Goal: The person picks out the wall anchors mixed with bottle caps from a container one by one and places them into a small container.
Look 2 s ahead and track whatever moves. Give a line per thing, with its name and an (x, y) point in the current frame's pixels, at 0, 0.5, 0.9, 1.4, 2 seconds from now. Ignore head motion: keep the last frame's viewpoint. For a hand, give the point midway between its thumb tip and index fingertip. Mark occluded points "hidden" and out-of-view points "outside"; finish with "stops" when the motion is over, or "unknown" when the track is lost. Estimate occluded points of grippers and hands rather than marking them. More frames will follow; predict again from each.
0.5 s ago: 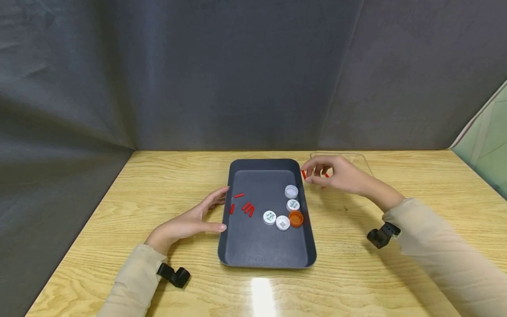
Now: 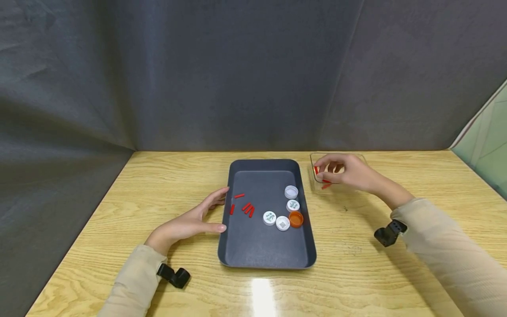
red wall anchor: (316, 170) (320, 170) (319, 172) (323, 180) (323, 180)

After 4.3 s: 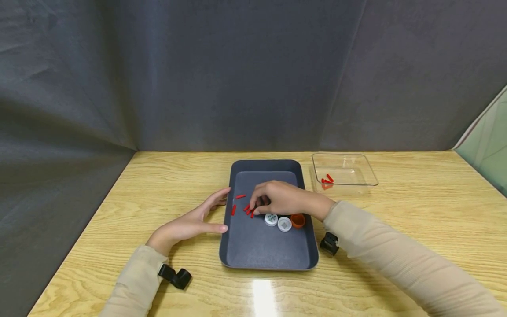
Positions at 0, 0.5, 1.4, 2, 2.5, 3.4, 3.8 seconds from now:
red wall anchor: (253, 214) (251, 214) (253, 213) (257, 206) (261, 203) (279, 187) (288, 179)
right hand: (258, 213) (258, 216) (260, 214) (265, 207) (269, 204) (287, 189) (296, 181)

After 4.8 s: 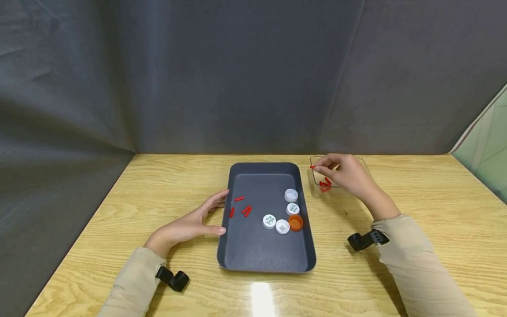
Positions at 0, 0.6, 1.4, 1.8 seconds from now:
red wall anchor: (314, 166) (320, 168) (318, 182) (318, 182)

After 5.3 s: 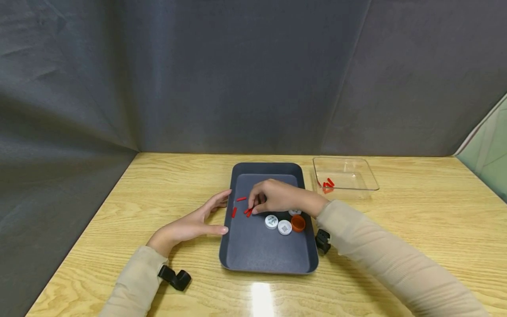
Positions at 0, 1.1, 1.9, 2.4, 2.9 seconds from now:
red wall anchor: (250, 213) (249, 214) (255, 214) (272, 203) (293, 191)
right hand: (257, 212) (257, 214) (263, 212) (281, 203) (302, 193)

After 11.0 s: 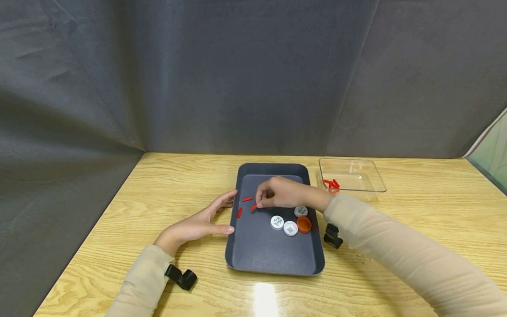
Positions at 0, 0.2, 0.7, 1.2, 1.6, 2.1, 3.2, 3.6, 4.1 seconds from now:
red wall anchor: (254, 208) (257, 204) (265, 199) (274, 199) (292, 192) (317, 178) (346, 169) (345, 177) (344, 185)
right hand: (263, 207) (266, 204) (275, 199) (284, 201) (302, 193) (326, 180) (355, 172) (355, 178) (354, 179)

